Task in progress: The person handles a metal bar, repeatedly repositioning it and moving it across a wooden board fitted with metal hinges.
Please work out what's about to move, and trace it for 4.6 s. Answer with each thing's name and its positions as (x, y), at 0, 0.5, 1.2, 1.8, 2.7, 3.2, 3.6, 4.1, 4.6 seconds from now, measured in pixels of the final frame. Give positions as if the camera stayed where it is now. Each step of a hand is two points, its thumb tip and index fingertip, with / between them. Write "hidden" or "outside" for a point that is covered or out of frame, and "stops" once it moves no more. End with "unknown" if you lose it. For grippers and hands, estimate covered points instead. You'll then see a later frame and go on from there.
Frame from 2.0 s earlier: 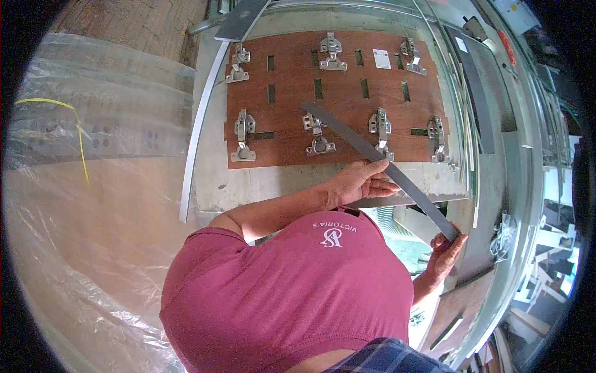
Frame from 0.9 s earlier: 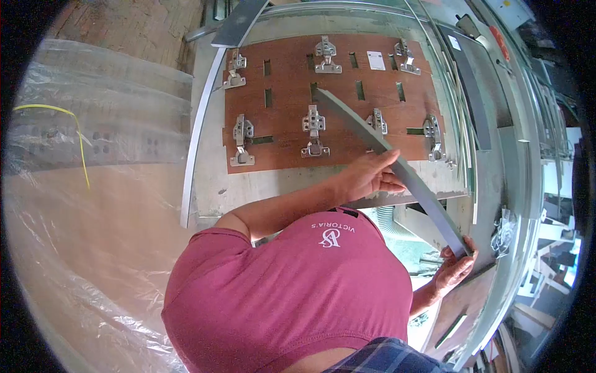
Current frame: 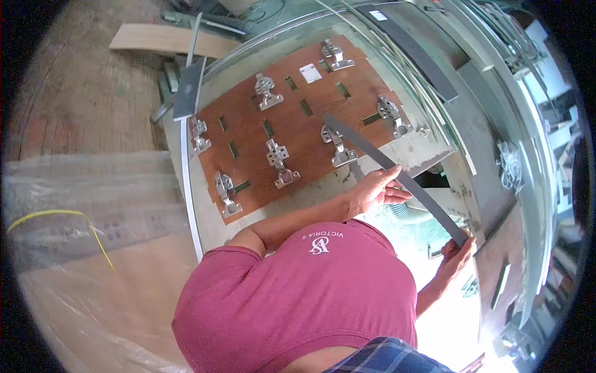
long dark grey flat bar: (399, 174) (435, 176) (428, 175) (386, 98) (331, 105) (320, 113) (314, 118) (248, 149) (227, 162)
left hand: (399, 167)/(406, 179) (435, 162)/(437, 173) (427, 160)/(430, 173) (374, 72)/(376, 75) (314, 85)/(323, 86) (301, 95)/(308, 95) (292, 102)/(301, 100) (234, 135)/(243, 128) (215, 147)/(224, 141)
right hand: (474, 239)/(462, 229) (470, 261)/(459, 248) (464, 259)/(451, 247) (440, 170)/(426, 160) (413, 164)/(398, 155) (397, 160)/(382, 153) unknown

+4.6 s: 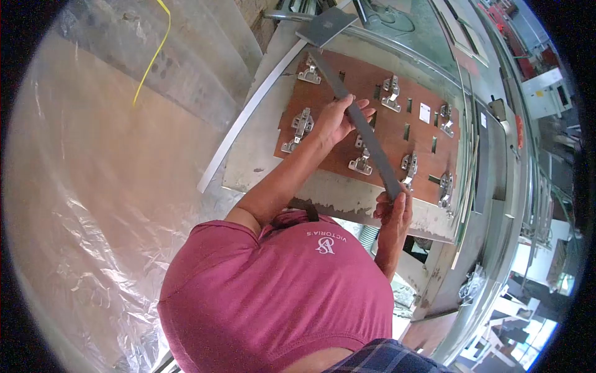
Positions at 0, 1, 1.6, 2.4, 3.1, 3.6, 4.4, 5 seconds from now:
long dark grey flat bar: (359, 119) (361, 173) (401, 205) (402, 216) (423, 236) (427, 239) (434, 238) (435, 238)
left hand: (350, 96)/(355, 98) (360, 164)/(368, 169) (404, 197)/(407, 209) (404, 203)/(405, 215) (429, 219)/(426, 231) (436, 224)/(431, 233) (440, 235)/(437, 240) (438, 238)/(436, 240)
right hand: (404, 193)/(395, 183) (424, 248)/(418, 237) (433, 293)/(439, 266) (420, 288)/(425, 271) (419, 304)/(430, 291) (410, 296)/(424, 278) (423, 267)/(430, 263) (423, 268)/(429, 264)

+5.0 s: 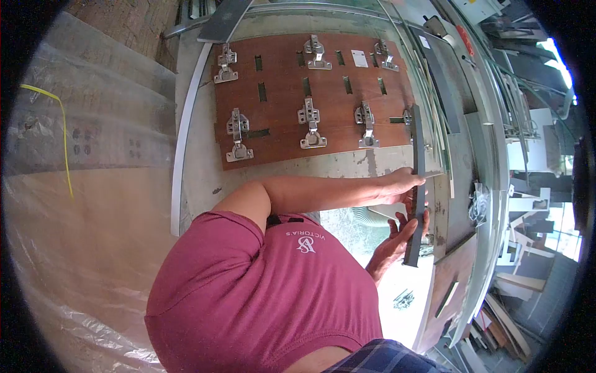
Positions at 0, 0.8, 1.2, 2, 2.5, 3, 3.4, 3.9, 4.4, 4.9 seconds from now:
long dark grey flat bar: (420, 183) (411, 108) (398, 97) (350, 93) (332, 92) (282, 97) (289, 100) (303, 134) (311, 148) (348, 149)
left hand: (424, 181)/(423, 182) (412, 105)/(414, 105) (400, 92)/(400, 92) (354, 92)/(354, 91) (336, 92)/(336, 89) (286, 94)/(283, 90) (291, 98)/(290, 96) (294, 122)/(306, 122) (306, 140)/(318, 140) (346, 142)/(356, 147)
right hand: (419, 222)/(425, 212) (417, 207)/(425, 187) (413, 191)/(416, 170) (403, 191)/(399, 173) (392, 190)/(391, 171) (365, 178)/(362, 159) (365, 180)/(363, 162) (398, 191)/(395, 176) (415, 196)/(407, 182) (434, 217)/(429, 202)

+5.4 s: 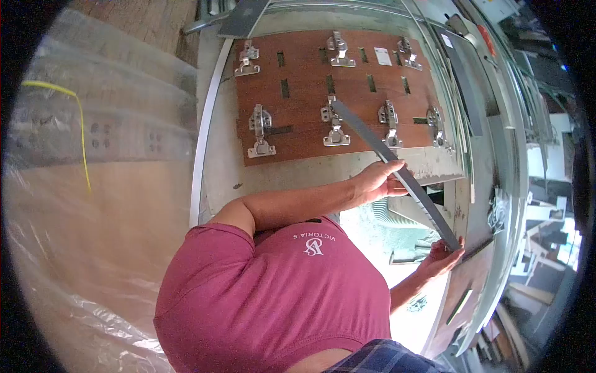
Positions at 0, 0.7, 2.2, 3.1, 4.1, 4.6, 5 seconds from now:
long dark grey flat bar: (400, 171) (438, 189) (479, 153) (459, 113) (410, 91) (340, 72) (324, 77)
left hand: (403, 163)/(407, 168) (441, 175)/(443, 182) (476, 128)/(476, 134) (450, 87)/(449, 92) (395, 73)/(399, 75) (314, 52)/(322, 52) (304, 60)/(310, 59)
right hand: (464, 250)/(461, 235) (469, 284)/(468, 267) (492, 230)/(490, 220) (485, 183)/(479, 178) (472, 163)/(465, 154) (419, 134)/(416, 120) (412, 129)/(410, 117)

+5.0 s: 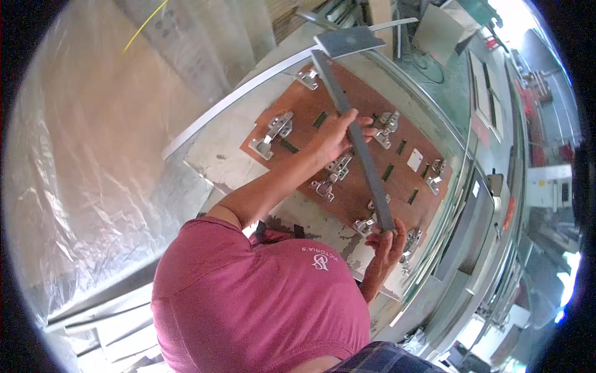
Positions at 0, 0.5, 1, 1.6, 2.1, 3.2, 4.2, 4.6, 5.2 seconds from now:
long dark grey flat bar: (357, 136) (343, 183) (370, 213) (383, 271) (388, 303) (435, 237) (395, 165) (361, 136) (353, 180)
left hand: (354, 111)/(359, 114) (342, 181)/(349, 181) (368, 208)/(375, 211) (392, 269)/(388, 280) (397, 297)/(391, 303) (442, 214)/(440, 222) (390, 138)/(396, 145) (350, 105)/(358, 112) (347, 167)/(356, 172)
right hand: (387, 231)/(394, 220) (422, 256)/(421, 245) (418, 294)/(419, 274) (382, 346)/(383, 331) (359, 372)/(367, 356) (410, 307)/(416, 295) (409, 263)/(409, 245) (385, 217)/(387, 205) (408, 253)/(416, 244)

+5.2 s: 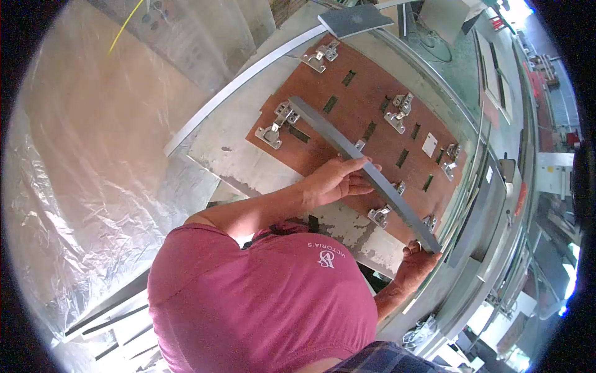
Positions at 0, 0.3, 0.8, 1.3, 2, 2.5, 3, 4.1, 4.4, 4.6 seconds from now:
long dark grey flat bar: (369, 170) (365, 174) (399, 231) (402, 276) (415, 300) (451, 241) (448, 229) (419, 185) (397, 144) (378, 127)
left hand: (363, 158)/(372, 162) (360, 162)/(370, 165) (403, 231)/(404, 239) (409, 276)/(403, 281) (426, 292)/(420, 300) (465, 205)/(464, 213) (457, 198)/(456, 208) (421, 147)/(423, 155) (390, 101)/(394, 109) (366, 87)/(372, 94)
right hand: (424, 245)/(432, 236) (433, 255)/(426, 236) (435, 313)/(437, 297) (400, 356)/(405, 345) (381, 370)/(386, 360) (419, 313)/(424, 300) (420, 303)/(425, 291) (414, 276)/(416, 262) (410, 246)/(414, 231) (403, 226)/(408, 211)

